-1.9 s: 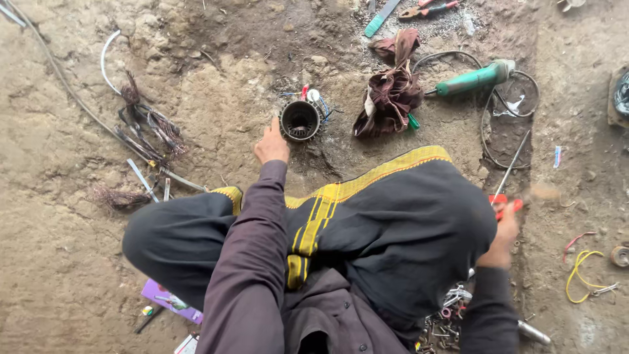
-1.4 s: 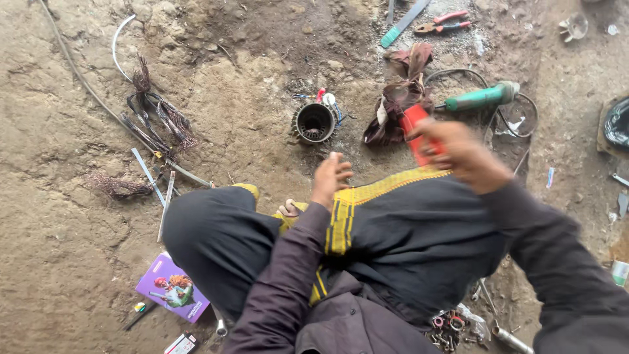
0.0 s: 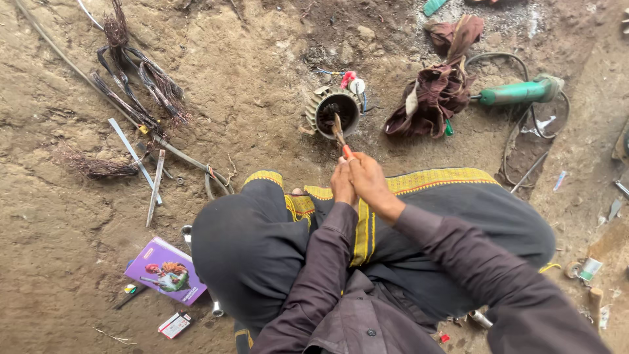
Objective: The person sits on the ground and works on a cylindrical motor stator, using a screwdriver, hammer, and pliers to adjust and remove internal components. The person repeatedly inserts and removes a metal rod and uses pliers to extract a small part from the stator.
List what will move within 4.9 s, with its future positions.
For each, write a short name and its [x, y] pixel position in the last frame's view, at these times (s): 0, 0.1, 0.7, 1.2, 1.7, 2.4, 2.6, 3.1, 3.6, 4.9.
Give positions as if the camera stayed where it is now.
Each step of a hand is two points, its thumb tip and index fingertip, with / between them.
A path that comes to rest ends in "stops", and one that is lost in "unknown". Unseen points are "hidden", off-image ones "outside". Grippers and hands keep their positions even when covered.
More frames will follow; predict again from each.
cylindrical motor stator: [335, 112] [335, 112] [335, 112] [335, 112] [335, 112] [329, 117] [327, 119] [325, 121] stops
orange-handled pliers: [343, 146] [342, 151] [337, 156] [328, 159] [338, 160] [334, 159] [333, 161] stops
left hand: [338, 152]/[355, 153] [330, 153]/[352, 160] [318, 150]/[345, 154] [305, 146]/[334, 166] [343, 143]/[364, 159] [353, 151]/[351, 171] [364, 174]/[358, 181] [360, 166]/[354, 173] [360, 168]/[354, 175] [356, 162]/[338, 170]
right hand: [349, 157]/[345, 158] [346, 161]/[343, 159] [336, 143]/[334, 154] [331, 152]/[327, 157] [350, 151]/[347, 154] [331, 186]/[323, 187] [331, 185]/[322, 182] [336, 184]/[332, 188] [330, 185]/[329, 188] [320, 190]/[331, 181]

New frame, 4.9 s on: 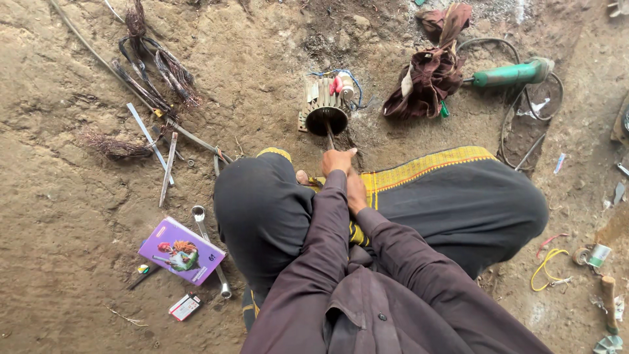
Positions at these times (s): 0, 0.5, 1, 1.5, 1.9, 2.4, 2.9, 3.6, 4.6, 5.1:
cylindrical motor stator: [325, 109] [328, 104] [326, 108] [326, 104] [335, 88] [337, 88] [324, 82] [324, 94] [321, 101] [323, 100]
orange-handled pliers: [331, 144] [333, 137] [331, 140] [332, 137] [345, 131] [345, 127] [344, 128] [333, 140] stops
left hand: [358, 144]/[341, 154] [358, 137]/[345, 150] [353, 140]/[338, 150] [351, 135]/[341, 147] [337, 111]/[330, 122] [320, 91]/[314, 69] [308, 97]/[299, 78] [317, 110]/[294, 88] [314, 119]/[294, 95] [315, 120]/[294, 95]
right hand: [324, 168]/[334, 162] [324, 166]/[329, 166] [325, 172]/[331, 173] [324, 169]/[332, 170] [331, 152]/[326, 160] [347, 151]/[361, 134] [347, 142]/[334, 131] [332, 149]/[339, 150] [327, 160]/[322, 161] [329, 151]/[332, 154]

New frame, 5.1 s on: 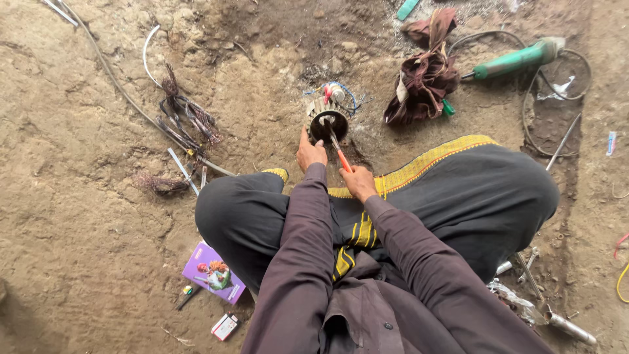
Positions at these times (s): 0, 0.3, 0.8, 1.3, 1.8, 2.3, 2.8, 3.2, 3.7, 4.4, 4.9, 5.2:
cylindrical motor stator: [327, 121] [329, 117] [330, 116] [328, 115] [328, 111] [325, 105] [326, 104] [327, 102] [323, 105] [323, 106] [327, 113] [327, 112]
orange-handled pliers: [340, 154] [341, 159] [345, 154] [343, 152] [340, 149] [341, 138] [412, 121] [416, 137] stops
left hand: [321, 139]/[300, 121] [322, 135]/[302, 116] [323, 133]/[303, 115] [322, 132]/[302, 113] [322, 127]/[303, 110] [318, 120]/[300, 107] [329, 116]/[296, 86] [327, 116]/[300, 91] [323, 116]/[302, 93] [325, 116]/[305, 93] [325, 113]/[304, 92] [313, 100]/[300, 91]
right hand: [336, 165]/[343, 168] [337, 173]/[334, 179] [339, 165]/[341, 173] [339, 162]/[342, 174] [339, 168]/[351, 162] [339, 158]/[347, 144] [393, 140]/[426, 136] [336, 116]/[353, 75] [321, 110]/[336, 71] [320, 108]/[338, 71] [333, 86]/[344, 66] [362, 96]/[366, 93]

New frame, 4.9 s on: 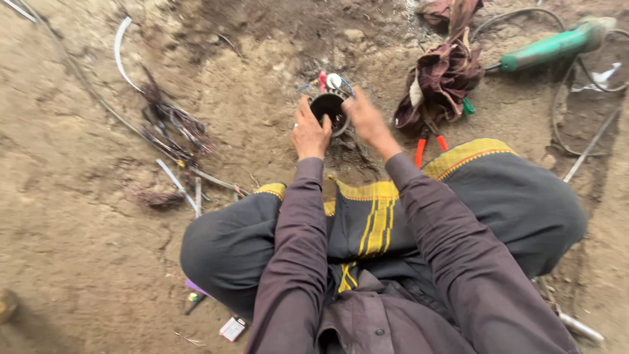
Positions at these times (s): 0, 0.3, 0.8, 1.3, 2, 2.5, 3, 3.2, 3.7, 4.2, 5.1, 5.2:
cylindrical motor stator: [329, 112] [329, 111] [326, 106] [326, 98] [322, 131] [298, 116] [274, 117] [279, 123] [308, 119] [298, 107] [320, 136] [320, 136]
green and yellow screwdriver: [467, 106] [467, 106] [467, 106] [467, 106] [467, 106] [467, 106] [467, 106] [467, 106] [463, 103] [460, 100] [393, 145] [403, 158]
maroon cloth rag: [441, 78] [441, 78] [441, 78] [441, 78] [441, 78] [441, 78] [441, 78] [441, 78] [441, 78] [443, 73] [440, 61] [440, 61]
left hand: [327, 114]/[303, 90] [313, 100]/[298, 88] [344, 131]/[334, 116] [348, 119]/[334, 113] [314, 139]/[291, 111] [267, 99]/[250, 98] [263, 143]/[266, 137] [276, 147]/[275, 135] [291, 139]/[280, 120] [294, 122]/[282, 126] [392, 258]/[389, 250] [373, 284]/[366, 281]
right hand: [337, 91]/[349, 65] [370, 98]/[375, 90] [372, 116]/[373, 110] [372, 121]/[371, 116] [336, 116]/[336, 103] [369, 102]/[357, 94] [458, 107]/[458, 102] [474, 137]/[478, 136] [459, 101]/[488, 77] [444, 109]/[459, 100] [408, 175]/[411, 150] [417, 198]/[420, 167]

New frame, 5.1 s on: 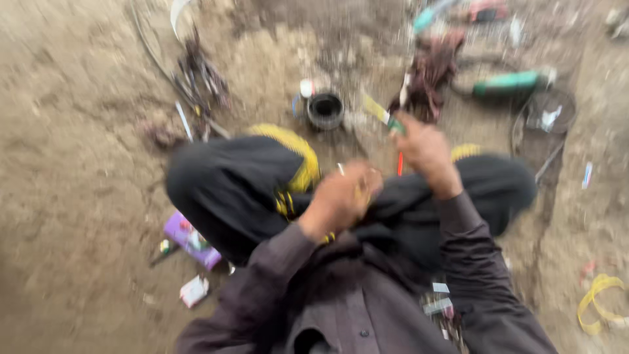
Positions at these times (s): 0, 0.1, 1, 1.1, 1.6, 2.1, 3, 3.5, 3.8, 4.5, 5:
green and yellow screwdriver: [384, 116] [392, 117] [353, 140] [353, 136] [346, 136] [342, 138] [340, 129] [342, 128] [340, 126] [346, 140] [348, 135]
left hand: [372, 184]/[370, 183] [349, 238]/[341, 239] [342, 231]/[332, 227] [348, 215]/[337, 212] [334, 176]/[332, 175] [191, 196]/[174, 207] [336, 211]/[331, 207] [321, 157]/[317, 156] [320, 172]/[315, 169] [332, 137]/[314, 97] [334, 137]/[318, 86]
right hand: [394, 135]/[398, 121] [399, 142]/[404, 123] [360, 146]/[367, 142] [358, 143]/[364, 139] [349, 143]/[361, 145] [342, 148]/[350, 149] [340, 126]/[343, 121] [339, 127]/[345, 124] [345, 133]/[349, 134] [345, 151]/[356, 151] [347, 142]/[356, 137]

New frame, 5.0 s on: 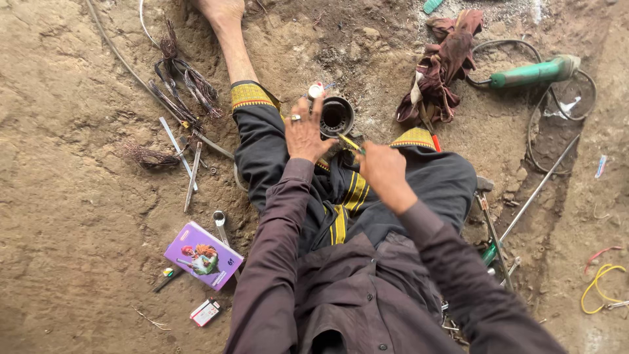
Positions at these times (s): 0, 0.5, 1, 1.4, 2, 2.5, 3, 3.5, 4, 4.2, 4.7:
cylindrical motor stator: [334, 117] [340, 116] [340, 114] [339, 117] [339, 115] [337, 117] [335, 119] [332, 128] [331, 127] [341, 129] [335, 122]
green and yellow screwdriver: [358, 148] [359, 160] [361, 154] [352, 157] [358, 154] [360, 149] [368, 139] [363, 149] [366, 143] [373, 151] [368, 140]
left hand: [339, 143]/[320, 91] [333, 148]/[346, 92] [345, 141]/[334, 86] [334, 149]/[339, 87] [341, 144]/[339, 85] [339, 151]/[329, 87] [337, 150]/[329, 86] [327, 95]/[319, 97] [324, 95]/[316, 100] [337, 97]/[328, 101] [337, 93]/[326, 93]
right hand: [356, 153]/[365, 147] [361, 171]/[368, 165] [362, 167]/[370, 159] [352, 174]/[362, 170] [359, 165]/[366, 163] [360, 161]/[375, 163] [384, 146]/[388, 147] [370, 159]/[381, 162] [384, 150]/[388, 150] [386, 154]/[389, 154] [392, 137]/[394, 138]

